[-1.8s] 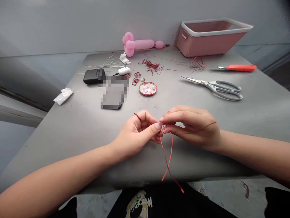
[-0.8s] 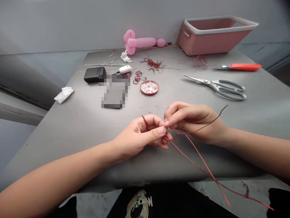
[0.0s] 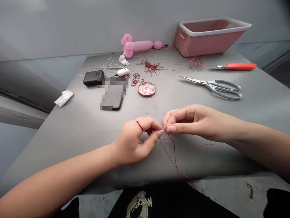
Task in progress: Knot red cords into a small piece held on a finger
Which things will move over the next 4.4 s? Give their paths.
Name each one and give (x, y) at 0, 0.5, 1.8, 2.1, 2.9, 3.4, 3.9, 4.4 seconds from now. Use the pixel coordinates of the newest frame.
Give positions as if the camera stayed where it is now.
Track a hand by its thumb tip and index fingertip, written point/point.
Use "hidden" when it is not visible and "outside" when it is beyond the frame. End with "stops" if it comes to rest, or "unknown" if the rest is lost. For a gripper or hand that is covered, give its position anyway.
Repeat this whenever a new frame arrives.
left hand: (161, 133)/(161, 137) (163, 132)/(162, 135) (162, 127)/(158, 133) (158, 131)/(160, 135) (162, 139)/(167, 138) (168, 142)/(164, 148) (166, 143)/(167, 144) (167, 146)/(167, 149)
right hand: (168, 133)/(169, 136) (167, 135)/(169, 135) (174, 119)/(172, 123) (169, 132)/(167, 132) unknown

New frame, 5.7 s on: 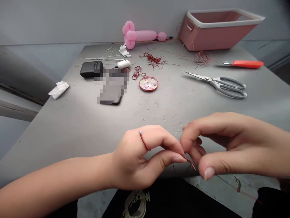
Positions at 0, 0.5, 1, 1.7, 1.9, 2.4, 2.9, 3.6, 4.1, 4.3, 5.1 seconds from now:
red knotted cord ring with bead: (190, 162) (177, 148) (167, 129) (169, 133) (169, 132) (170, 133) (168, 131) (165, 130) (166, 133) (166, 132) (172, 133)
left hand: (184, 157)/(183, 161) (176, 144)/(173, 146) (170, 129)/(162, 126) (167, 131)/(161, 130) (169, 130)/(164, 129) (170, 131)/(167, 129) (173, 130)/(162, 130) (167, 127)/(158, 130) (169, 134)/(157, 133) (168, 133)/(156, 134) (175, 134)/(169, 140)
right hand: (190, 176)/(190, 164) (174, 146)/(178, 149) (168, 128)/(174, 134) (170, 132)/(168, 138) (173, 132)/(167, 134) (171, 131)/(173, 135) (167, 128)/(169, 132) (169, 126)/(167, 120) (170, 132)/(163, 134) (171, 131)/(167, 133) (169, 129)/(167, 131)

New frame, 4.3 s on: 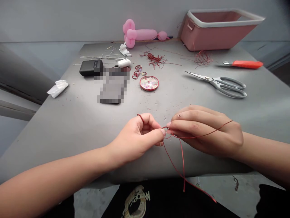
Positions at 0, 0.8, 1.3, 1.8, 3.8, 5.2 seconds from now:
red knotted cord ring with bead: (168, 132) (174, 133) (172, 134) (172, 131) (169, 119) (169, 127)
left hand: (170, 132)/(158, 133) (177, 133)/(171, 140) (181, 141)/(166, 145) (180, 138)/(169, 140) (160, 127)/(164, 132) (165, 135)/(164, 141)
right hand: (173, 130)/(169, 133) (171, 128)/(169, 131) (173, 136)/(178, 142) (173, 130)/(175, 137) (193, 137)/(189, 133) (170, 135)/(174, 136)

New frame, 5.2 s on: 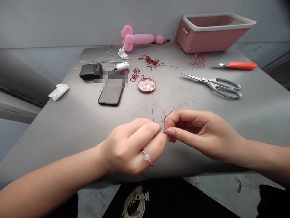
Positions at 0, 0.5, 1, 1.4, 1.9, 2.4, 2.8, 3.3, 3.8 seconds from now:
red knotted cord ring with bead: (164, 127) (167, 126) (164, 123) (164, 134) (164, 135) (159, 146) (160, 134) (167, 131) (167, 129)
left hand: (160, 135)/(160, 141) (161, 135)/(165, 135) (156, 128)/(162, 132) (160, 129)/(161, 132) (163, 129)/(161, 134) (161, 142)/(158, 143) (155, 130)/(159, 135) (162, 137)/(163, 141) (164, 137)/(166, 138)
right hand: (165, 135)/(169, 136) (173, 134)/(170, 137) (196, 137)/(181, 134) (175, 136)/(168, 137) (170, 133)/(169, 141) (170, 140)/(168, 151) (161, 135)/(162, 137) (178, 135)/(176, 145) (173, 135)/(170, 142)

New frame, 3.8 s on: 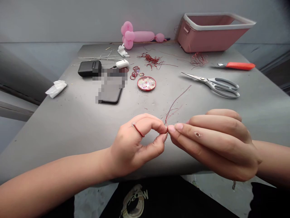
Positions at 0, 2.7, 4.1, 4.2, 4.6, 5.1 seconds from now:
red knotted cord ring with bead: (166, 127) (143, 111) (146, 110) (147, 108) (147, 109) (148, 111)
silver scissors: (213, 84) (213, 65) (202, 87) (187, 99) (180, 105) (176, 107)
left hand: (163, 135)/(166, 136) (146, 103)/(146, 104) (152, 108)/(148, 107) (153, 110)/(149, 106) (153, 111)/(148, 106) (158, 114)/(150, 111)
right hand: (173, 134)/(169, 140) (203, 72)/(207, 77) (182, 100)/(190, 104) (175, 110)/(191, 106) (177, 104)/(197, 106) (168, 114)/(189, 107)

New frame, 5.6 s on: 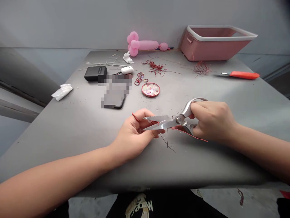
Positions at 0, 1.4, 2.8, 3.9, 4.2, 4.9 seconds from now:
red knotted cord ring with bead: (156, 125) (154, 127) (155, 123) (167, 134) (165, 123) (172, 109)
silver scissors: (179, 121) (178, 121) (203, 90) (215, 91) stops
black smartphone: (116, 93) (116, 93) (116, 93) (116, 93) (116, 93) (110, 73)
left hand: (171, 128)/(155, 126) (157, 127)/(154, 131) (157, 117)/(156, 117) (171, 133)/(162, 131) (133, 93)/(124, 84) (112, 74)/(111, 79)
right hand: (172, 124)/(197, 119) (187, 121)/(199, 120) (205, 97)/(213, 91) (167, 139)/(169, 139) (171, 125)/(173, 130) (177, 111)/(178, 116)

